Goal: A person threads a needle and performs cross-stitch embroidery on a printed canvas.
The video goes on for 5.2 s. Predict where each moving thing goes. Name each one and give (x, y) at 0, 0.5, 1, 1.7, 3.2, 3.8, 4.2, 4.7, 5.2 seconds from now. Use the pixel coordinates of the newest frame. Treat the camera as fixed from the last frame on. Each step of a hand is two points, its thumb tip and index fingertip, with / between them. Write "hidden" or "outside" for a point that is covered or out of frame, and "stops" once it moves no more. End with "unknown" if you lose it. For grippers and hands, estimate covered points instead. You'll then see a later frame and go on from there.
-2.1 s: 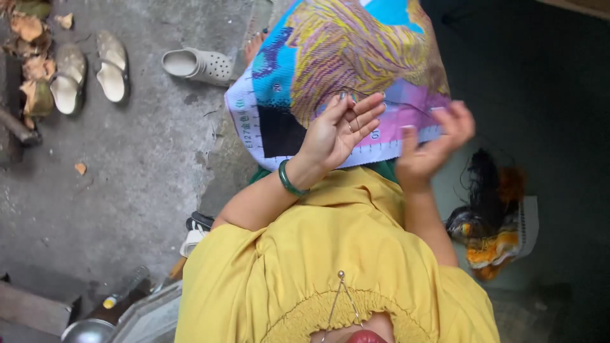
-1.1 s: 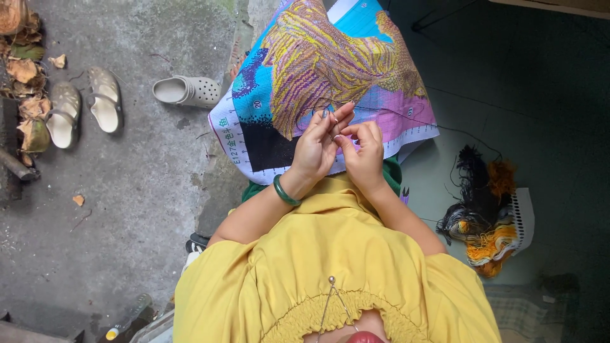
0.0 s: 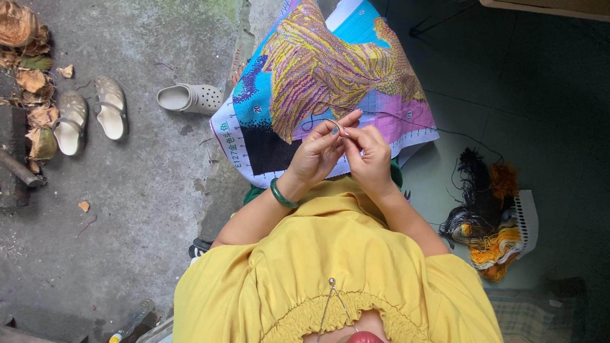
strand of black thread: (362, 114) (359, 126) (374, 120) (367, 124) stops
embroidery needle: (340, 131) (386, 112) (343, 131) (344, 143) (330, 138) (332, 136) (332, 134) (331, 135) (330, 139)
left hand: (338, 129)/(342, 137) (309, 174)/(314, 149) (324, 148)/(325, 116) (337, 135)/(339, 131) (327, 130)/(330, 131) (326, 128)/(329, 129) (328, 129)/(331, 130) stops
right hand: (345, 137)/(340, 128) (394, 116)/(387, 109) (354, 135)/(346, 129) (345, 145)/(360, 133) (332, 142)/(333, 138) (334, 142)/(336, 138) (337, 139)/(337, 138) (336, 140)/(334, 139) (334, 143)/(333, 142)

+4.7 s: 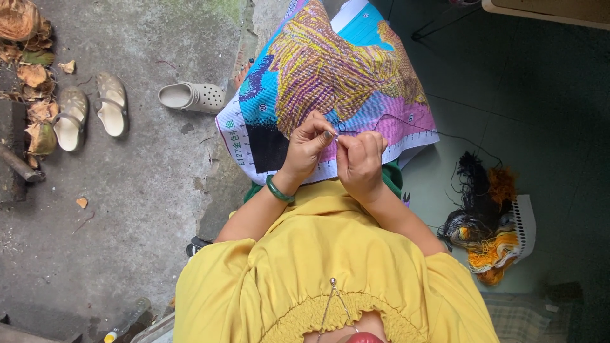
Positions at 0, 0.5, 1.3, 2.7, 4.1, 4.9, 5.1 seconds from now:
left hand: (334, 131)/(336, 131) (333, 133)/(335, 135) (332, 138)/(334, 139) (340, 143)/(342, 131) (325, 136)/(342, 130) (333, 143)/(336, 138) (333, 142)/(336, 138)

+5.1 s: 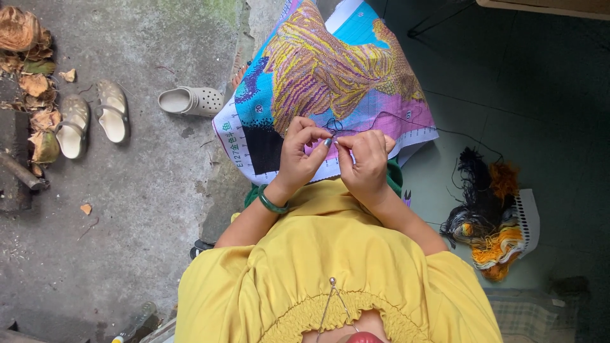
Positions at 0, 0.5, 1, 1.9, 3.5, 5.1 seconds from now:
strand of black thread: (362, 129) (362, 128) (362, 128) (299, 128) (296, 87) (361, 99)
embroidery needle: (334, 139) (333, 139) (331, 142) (356, 124) hidden hidden
left hand: (329, 141)/(331, 137) (329, 140)/(331, 138) (325, 143)/(327, 143) (224, 142)/(223, 137) (222, 110)/(219, 97) (318, 159)/(318, 150)
right hand: (340, 142)/(338, 142) (339, 143)/(337, 142) (337, 143)/(336, 143) (360, 126)/(360, 125) outside/(375, 11) (476, 14)/(484, 20)

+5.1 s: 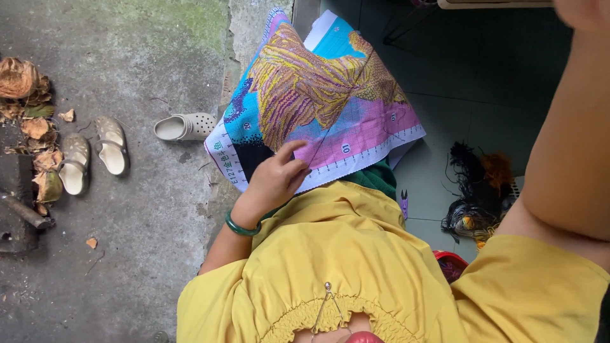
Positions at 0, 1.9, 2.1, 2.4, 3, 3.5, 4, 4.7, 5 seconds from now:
printed cross-stitch canvas: (313, 111) (313, 111) (309, 115) (312, 117) (320, 125) (328, 126) (327, 127) (313, 124) (312, 123)
strand of black thread: (338, 110) hidden (437, 179) (434, 179) (417, 182) (414, 177) (413, 178) stops
left hand: (306, 170)/(305, 162) (204, 157)/(211, 160) (248, 175)/(247, 169) (261, 189)/(255, 177) (303, 179)/(295, 166) (317, 171)/(318, 167) (315, 168)/(315, 162) (243, 165)/(238, 168) (229, 165)/(224, 169)

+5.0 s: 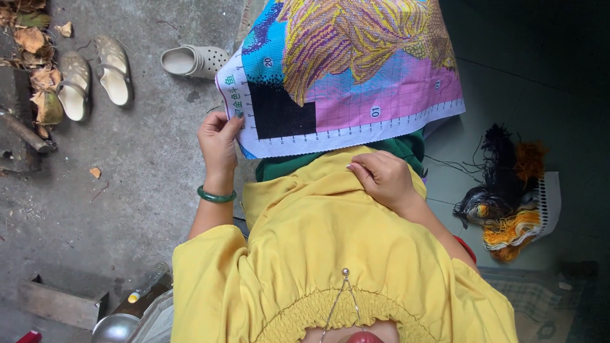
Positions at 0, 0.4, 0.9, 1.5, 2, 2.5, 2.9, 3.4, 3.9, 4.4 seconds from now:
left hand: (242, 114)/(236, 118) (255, 113)/(248, 103) (348, 130)/(355, 100) (355, 145)/(362, 116) (355, 153)/(367, 136) stops

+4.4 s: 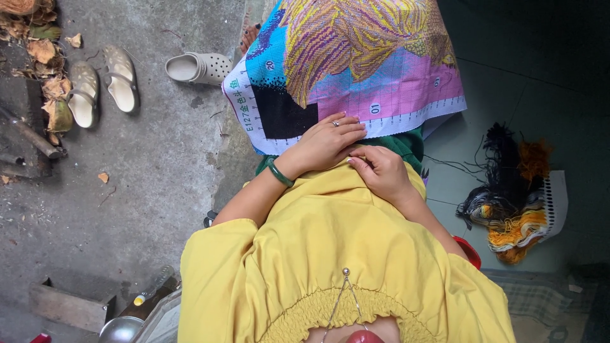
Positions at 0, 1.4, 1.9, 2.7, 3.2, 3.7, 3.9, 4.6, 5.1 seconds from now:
left hand: (355, 150)/(365, 136) (353, 149)/(364, 135) (353, 148)/(364, 134) (352, 147)/(364, 134) (351, 148)/(364, 134) (352, 148)/(364, 135) (351, 148)/(364, 134) (283, 109)/(284, 97) (258, 107)/(248, 100)
right hand: (349, 159)/(348, 154) (351, 156)/(350, 152) (349, 156)/(350, 152) (348, 156)/(350, 152) (349, 155)/(350, 151) (349, 154)/(351, 152) (349, 155)/(351, 152) (351, 156)/(349, 145) (352, 157)/(348, 137)

